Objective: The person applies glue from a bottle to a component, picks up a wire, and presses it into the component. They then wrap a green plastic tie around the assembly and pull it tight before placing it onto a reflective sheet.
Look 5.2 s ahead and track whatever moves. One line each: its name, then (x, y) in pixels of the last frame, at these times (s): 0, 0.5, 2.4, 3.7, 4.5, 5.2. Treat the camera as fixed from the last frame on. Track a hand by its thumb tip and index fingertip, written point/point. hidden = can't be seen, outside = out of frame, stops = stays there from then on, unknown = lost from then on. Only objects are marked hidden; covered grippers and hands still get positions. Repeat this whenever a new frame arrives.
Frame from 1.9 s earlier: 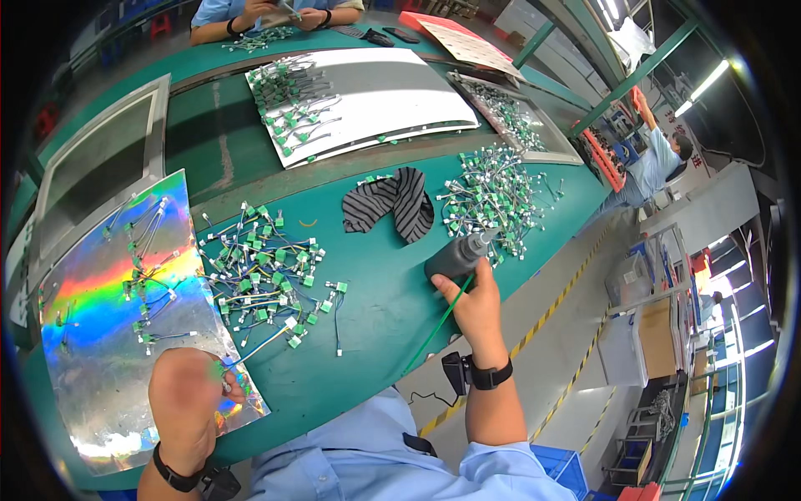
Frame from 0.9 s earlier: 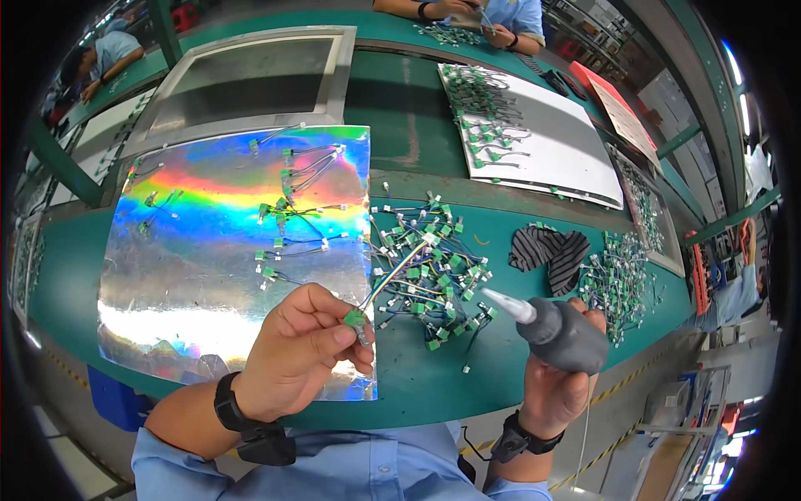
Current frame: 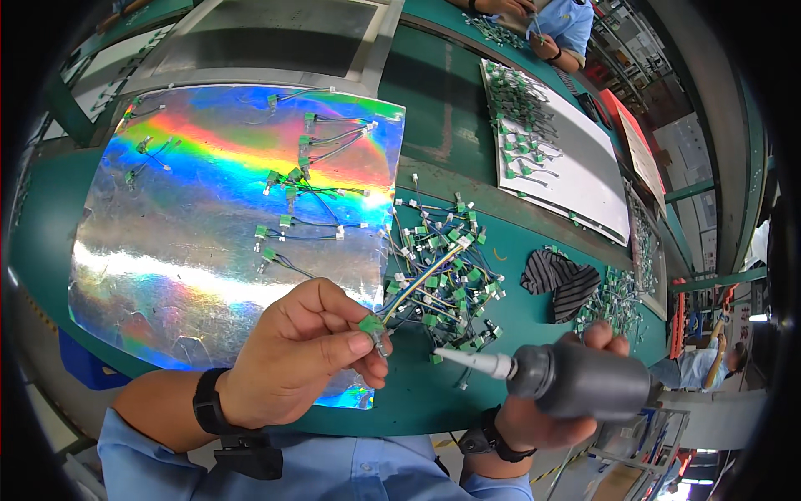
dark glue bottle with nozzle: (576, 381) (534, 408) (523, 414) (523, 415) (527, 403) (586, 365)
thin green plastic strip: hidden hidden (502, 472) (499, 475) (509, 461) (583, 435)
green component with wires and white plug: (372, 326) (374, 323) hidden hidden (367, 323) (363, 310)
right hand: (585, 425)/(623, 337) (486, 469)/(583, 385) (557, 424)/(561, 413) (567, 409)/(557, 412) (522, 439)/(567, 388) (609, 391)/(613, 334)

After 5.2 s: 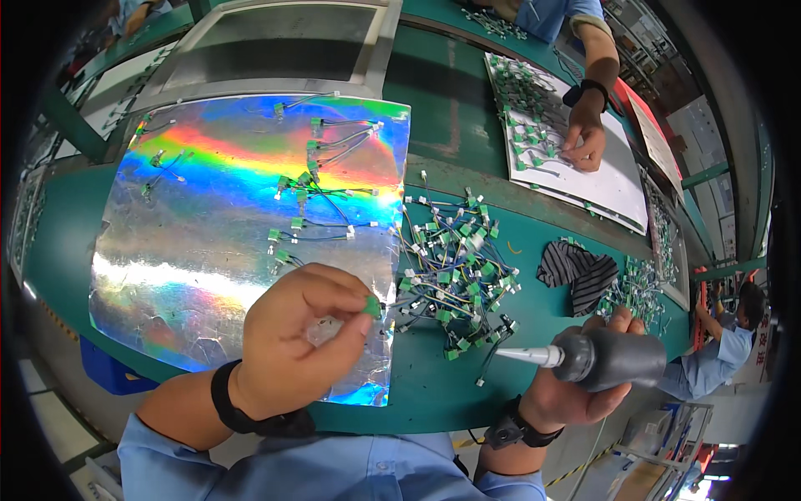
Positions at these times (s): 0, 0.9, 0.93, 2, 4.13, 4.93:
dark glue bottle with nozzle: (603, 358) (547, 421) (546, 422) (537, 422) (534, 423) (526, 420)
thin green plastic strip: (601, 432) (534, 481) (533, 482) (524, 479) (519, 480) (514, 478)
left hand: (359, 322)/(350, 297) (360, 335)/(368, 327) (360, 335)/(367, 327) unknown
right hand: (627, 386)/(632, 325) (495, 465)/(617, 387) (492, 465)/(616, 388) (486, 462)/(601, 396) (472, 464)/(598, 398) (461, 447)/(594, 402)

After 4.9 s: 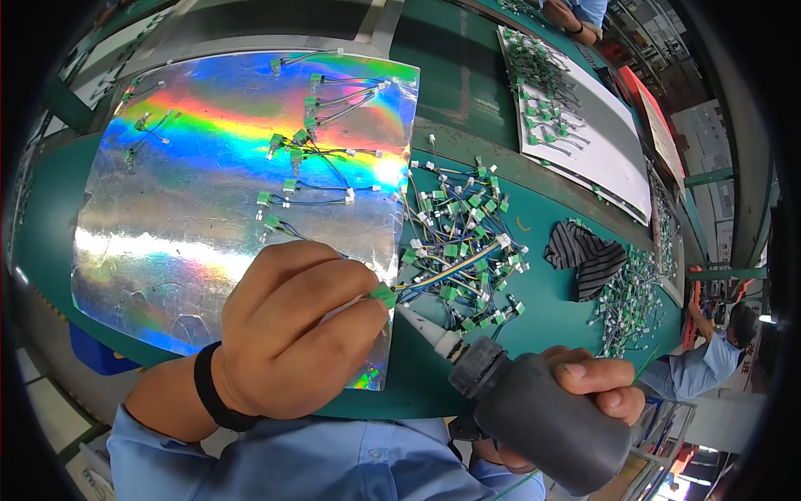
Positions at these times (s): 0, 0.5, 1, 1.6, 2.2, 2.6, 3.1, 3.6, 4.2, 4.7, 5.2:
dark glue bottle with nozzle: (543, 416) (572, 405) (617, 342) (629, 350) (617, 349) (621, 294) (634, 288) (602, 370) (511, 383) (506, 380) hidden
thin green plastic strip: (528, 478) (544, 475) (602, 434) (609, 422) (609, 417) (613, 419) (634, 399) (582, 440) (538, 423) (534, 420) hidden
green component with wires and white plug: (383, 296) (380, 292) (376, 292) (373, 310) (373, 324) (365, 277) (366, 268) (362, 289) (353, 304) stops
left hand: (353, 306)/(375, 305) (349, 300)/(372, 297) (357, 301)/(370, 280) (356, 319)/(360, 305) (363, 335)/(362, 316) (353, 304)/(349, 260) (350, 288)/(347, 248) (357, 317)/(339, 291) (337, 317)/(323, 308) (338, 318)/(325, 310) unknown
right hand: (474, 445)/(612, 399) (514, 450)/(621, 372) (649, 380)/(640, 294) (631, 390)/(632, 301) (627, 391)/(623, 297) (644, 335)/(627, 269) (638, 317)/(617, 254) (591, 411)/(610, 314) (483, 407)/(546, 349) (477, 406)/(541, 346) unknown

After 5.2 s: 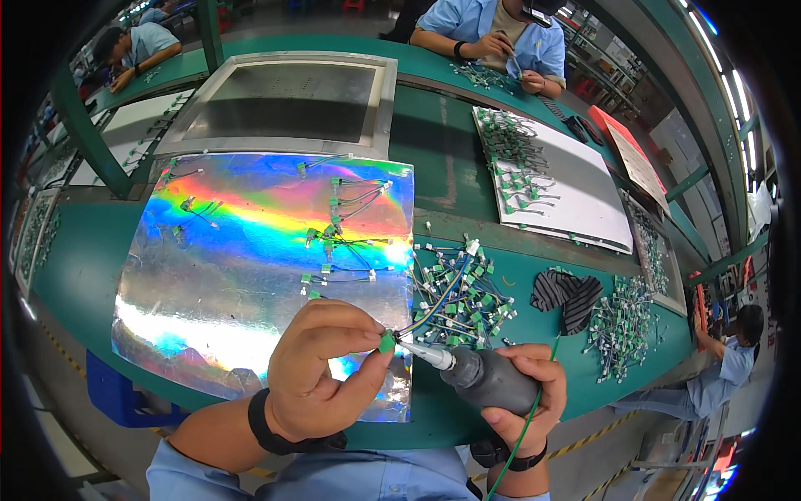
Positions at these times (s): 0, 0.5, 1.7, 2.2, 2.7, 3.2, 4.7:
dark glue bottle with nozzle: hidden hidden (608, 327) (583, 264) (546, 256) stops
thin green plastic strip: hidden hidden (624, 412) (577, 332) (522, 300) (578, 364) (559, 377)
green component with wires and white plug: (386, 341) (386, 342) (396, 348) (384, 335) (417, 319) (205, 256) (156, 197)

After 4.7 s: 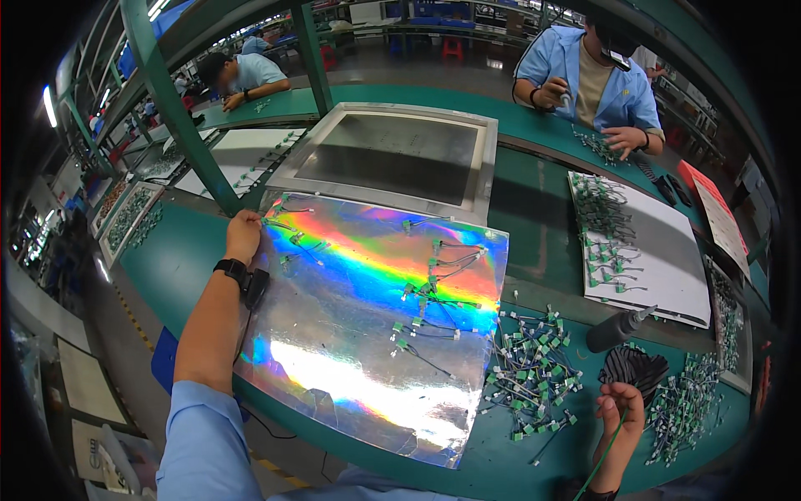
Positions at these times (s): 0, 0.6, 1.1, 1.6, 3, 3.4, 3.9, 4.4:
thin green plastic strip: (606, 453) (600, 457) (601, 456) hidden (614, 461) (622, 456) (651, 478) (661, 412)
green component with wires and white plug: (264, 222) (264, 219) (276, 211) (275, 217) (283, 215) stops
left hand: (258, 222)/(258, 221) (256, 215)/(254, 216) (273, 211)/(266, 216) (273, 214)/(267, 216) unknown

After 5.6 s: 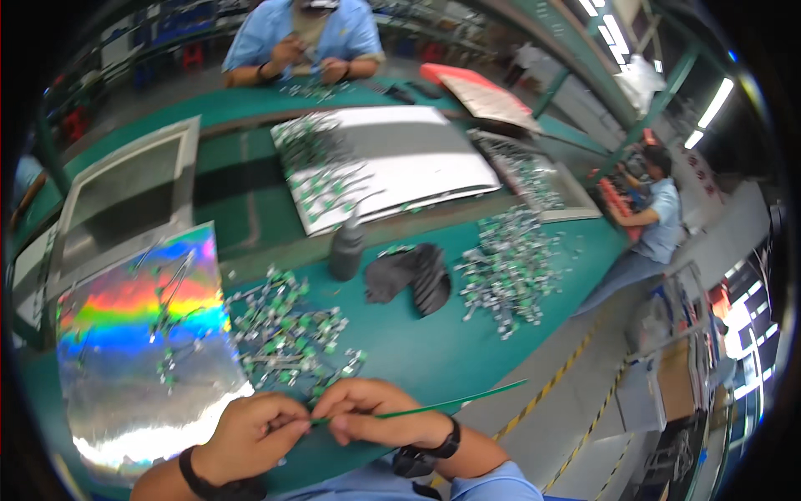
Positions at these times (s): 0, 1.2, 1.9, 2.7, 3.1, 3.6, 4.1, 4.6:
thin green plastic strip: (425, 407) (535, 377) (387, 392) (360, 421) (303, 427) (304, 430) (403, 392) (367, 398)
green component with wires and white plug: (359, 356) (359, 356) (361, 354) (314, 411) (263, 416) (272, 425) (374, 358) (382, 321)
left hand: (307, 432)/(305, 426) (243, 402)/(246, 404) (249, 405)/(249, 404) (278, 436)/(274, 417) (259, 436)/(250, 414) (263, 436)/(260, 423) (265, 428)/(265, 419) (263, 425)/(271, 423)
right hand: (337, 417)/(318, 409) (498, 299)/(477, 291) (379, 371)/(370, 351) (324, 425)/(318, 399) (279, 433)/(265, 407) (283, 436)/(267, 416) (384, 366)/(383, 349) (361, 376)/(357, 360)

